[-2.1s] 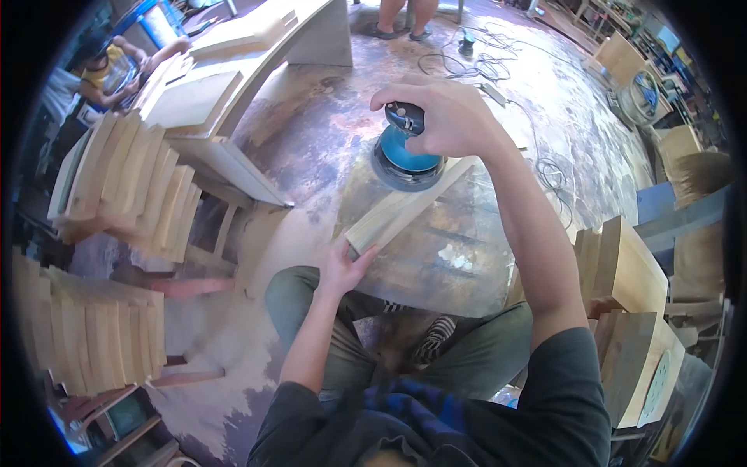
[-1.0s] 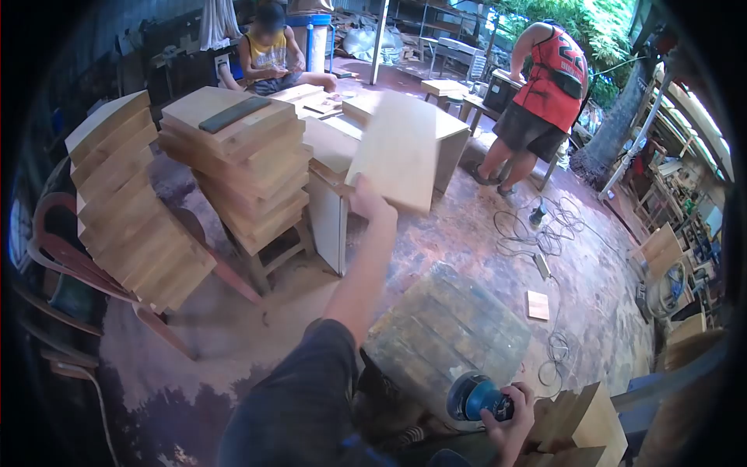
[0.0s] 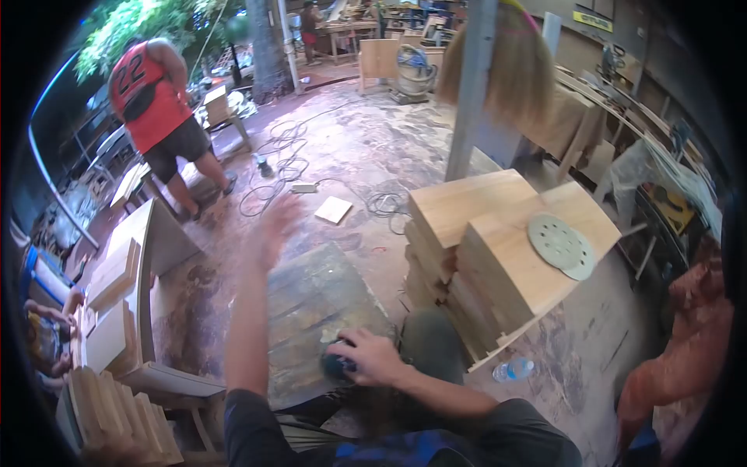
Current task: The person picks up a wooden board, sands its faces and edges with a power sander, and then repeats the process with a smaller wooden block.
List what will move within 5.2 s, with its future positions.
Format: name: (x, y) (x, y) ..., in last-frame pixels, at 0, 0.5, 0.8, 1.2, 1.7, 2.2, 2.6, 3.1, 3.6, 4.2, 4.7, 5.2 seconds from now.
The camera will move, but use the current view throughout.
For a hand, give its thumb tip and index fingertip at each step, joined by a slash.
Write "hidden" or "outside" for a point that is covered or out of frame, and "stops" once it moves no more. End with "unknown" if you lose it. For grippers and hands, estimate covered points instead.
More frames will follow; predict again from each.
blue orbital power sander: (340, 361) (341, 383) (341, 396) (342, 412) (344, 418) (318, 333) (273, 278) (255, 262) (298, 323) (268, 286) (260, 283) (313, 357)
pale wooden board: (469, 202) (468, 199) (463, 204) (381, 222) (281, 328) stops
left hand: (278, 204)/(288, 193) (434, 204)/(422, 196) (425, 206)/(412, 217) (312, 219)/(315, 225) (307, 377)/(319, 375) (341, 345)/(313, 317) (293, 288)/(272, 272) (272, 268)/(252, 257) (318, 327)/(290, 309) (289, 292)/(263, 275) (279, 288)/(257, 277) (331, 361)/(302, 341)
right hand: (350, 365)/(331, 344) (359, 393)/(349, 376) (345, 396)/(342, 379) (353, 414)/(327, 400) (355, 412)/(332, 396) (314, 329)/(298, 318) (264, 272)/(253, 265) (248, 256)/(236, 250) (289, 319)/(273, 311) (260, 282)/(248, 276) (250, 276)/(239, 270) (307, 355)/(285, 344)

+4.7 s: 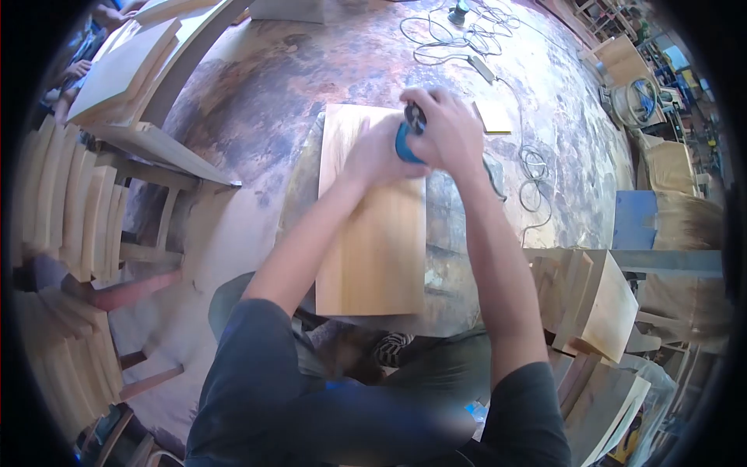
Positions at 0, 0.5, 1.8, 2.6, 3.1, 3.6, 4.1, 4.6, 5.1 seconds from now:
blue orbital power sander: (411, 139) (402, 316) (398, 192) (402, 187) (396, 97) (389, 283) (387, 217) (406, 98) (436, 197)
left hand: (424, 168)/(407, 123) (405, 319)/(398, 270) (421, 221)/(399, 166) (417, 217)/(402, 159) (411, 124)/(387, 86) (407, 296)/(390, 238) (403, 244)/(385, 184) (424, 128)/(392, 86) (383, 114)/(382, 107)
right hand: (413, 122)/(405, 98) (406, 322)/(397, 293) (400, 179)/(389, 154) (402, 178)/(397, 153) (395, 78)/(384, 61) (394, 287)/(382, 260) (386, 217)/(380, 185) (405, 85)/(396, 60) (450, 187)/(438, 155)

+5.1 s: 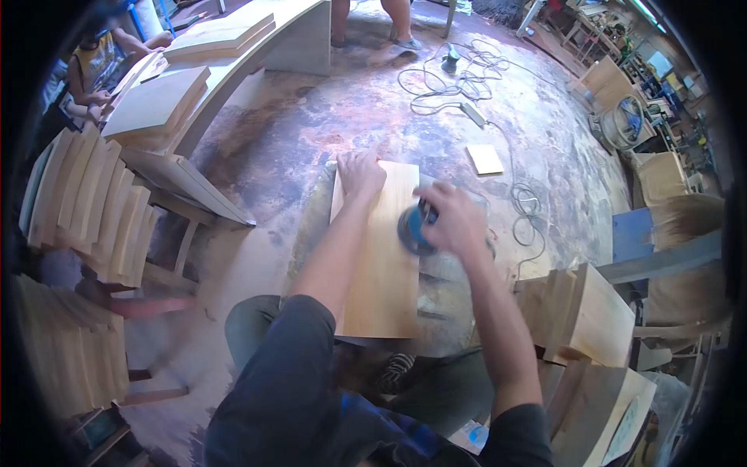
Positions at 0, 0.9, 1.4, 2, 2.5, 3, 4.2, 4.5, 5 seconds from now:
blue orbital power sander: (419, 226) (392, 199) (393, 256) (382, 372) (382, 245) (379, 186) (353, 361) (352, 327) (395, 200)
pale wooden board: (376, 248) (377, 274) (377, 274) (377, 274) (377, 274) (377, 274) (384, 274) (386, 271) (390, 269)
left hand: (379, 162)/(379, 156) (405, 225)/(390, 189) (407, 282)/(391, 237) (391, 385)/(383, 338) (396, 274)/(383, 222) (393, 211)/(372, 175) (346, 351)/(330, 308) (347, 351)/(331, 308) (347, 347)/(336, 317)
right hand: (430, 218)/(418, 192) (393, 187)/(385, 167) (393, 246)/(388, 224) (388, 383)/(372, 361) (385, 236)/(380, 215) (378, 170)/(373, 150) (368, 363)/(349, 343) (366, 332)/(349, 307) (403, 182)/(396, 162)

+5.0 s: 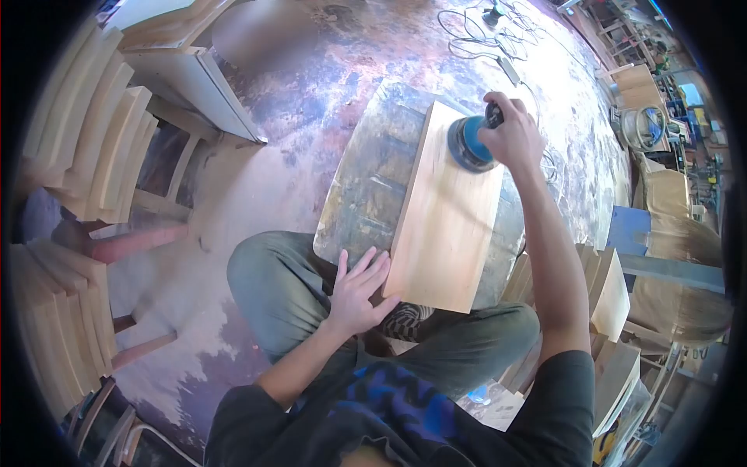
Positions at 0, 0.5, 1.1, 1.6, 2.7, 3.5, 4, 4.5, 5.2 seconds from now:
blue orbital power sander: (476, 139) (466, 155) (474, 154) (463, 91) (439, 155) (445, 93) (439, 285) (442, 221) (466, 84)
left hand: (398, 295)/(386, 258) (404, 293)/(401, 263) (476, 187)/(474, 135) (470, 121)/(449, 85) (448, 184)/(441, 141) (458, 128)/(450, 84) (448, 294)/(436, 247) (448, 238)/(435, 191) (476, 114)/(463, 72)
right hand: (492, 122)/(486, 99) (481, 139)/(485, 107) (481, 141)/(488, 116) (468, 74)/(469, 51) (448, 161)/(447, 119) (459, 88)/(455, 58) (448, 300)/(454, 259) (451, 229)/(454, 185) (471, 75)/(472, 48)

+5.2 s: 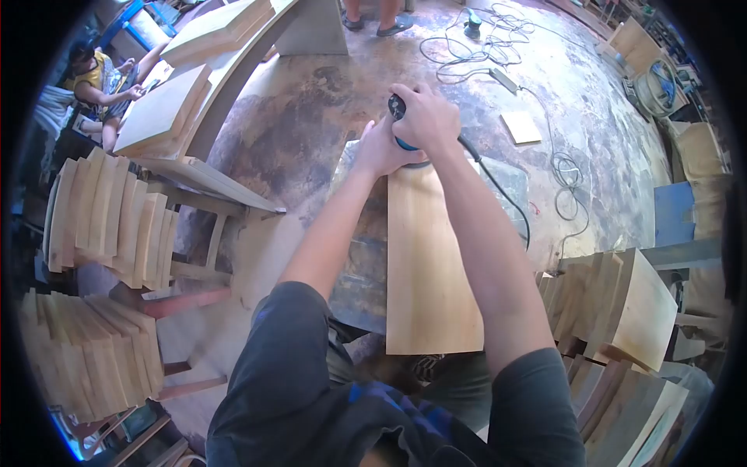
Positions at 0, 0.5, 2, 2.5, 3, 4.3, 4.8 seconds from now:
blue orbital power sander: (404, 126) (410, 345) (344, 258) (274, 327) (407, 218) (466, 197) (403, 212)
pale wooden board: (434, 257) (434, 257) (402, 240) (412, 229) (401, 238) (402, 244) (408, 232)
left hand: (426, 151)/(405, 113) (357, 329)/(367, 318) (344, 305)/(332, 275) (348, 295)/(332, 277) (340, 306)/(324, 282) (342, 301)/(327, 275) (342, 299)/(328, 274)
right hand: (400, 116)/(392, 89) (415, 344)/(397, 315) (349, 238)/(311, 172) (268, 307)/(228, 264) (408, 186)/(390, 122) (478, 169)/(461, 103) (417, 185)/(372, 127)

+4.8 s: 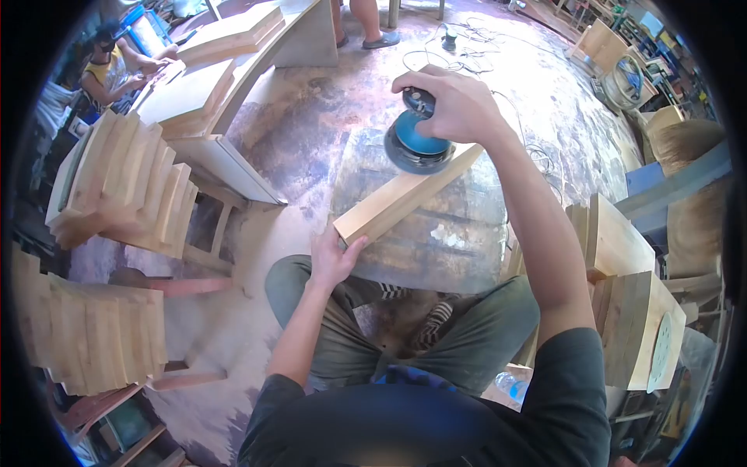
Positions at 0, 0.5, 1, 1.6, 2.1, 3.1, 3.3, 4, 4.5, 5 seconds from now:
blue orbital power sander: (419, 137) (423, 134) (358, 219) (402, 206) (450, 136) (495, 112) (446, 146) (481, 101) (462, 148) (527, 257)
pale wooden board: (409, 191) (408, 190) (420, 183) (414, 188) (404, 198) (414, 188) (412, 192) (418, 185) (409, 197) (414, 208)
left hand: (363, 234)/(351, 215) (363, 231)/(349, 213) (360, 235)/(353, 213) (362, 233)/(349, 215) (358, 231)/(347, 213) (361, 233)/(350, 214) (360, 232)/(349, 213) (362, 234)/(355, 218) (372, 233)/(361, 217) (441, 279)/(443, 253)
right hand: (427, 119)/(400, 86) (429, 118)/(405, 85) (352, 187)/(318, 161) (404, 186)/(384, 150) (453, 108)/(435, 76) (497, 91)/(490, 61) (446, 119)/(427, 90) (482, 85)/(467, 57) (462, 131)/(444, 92) (545, 249)/(550, 202)

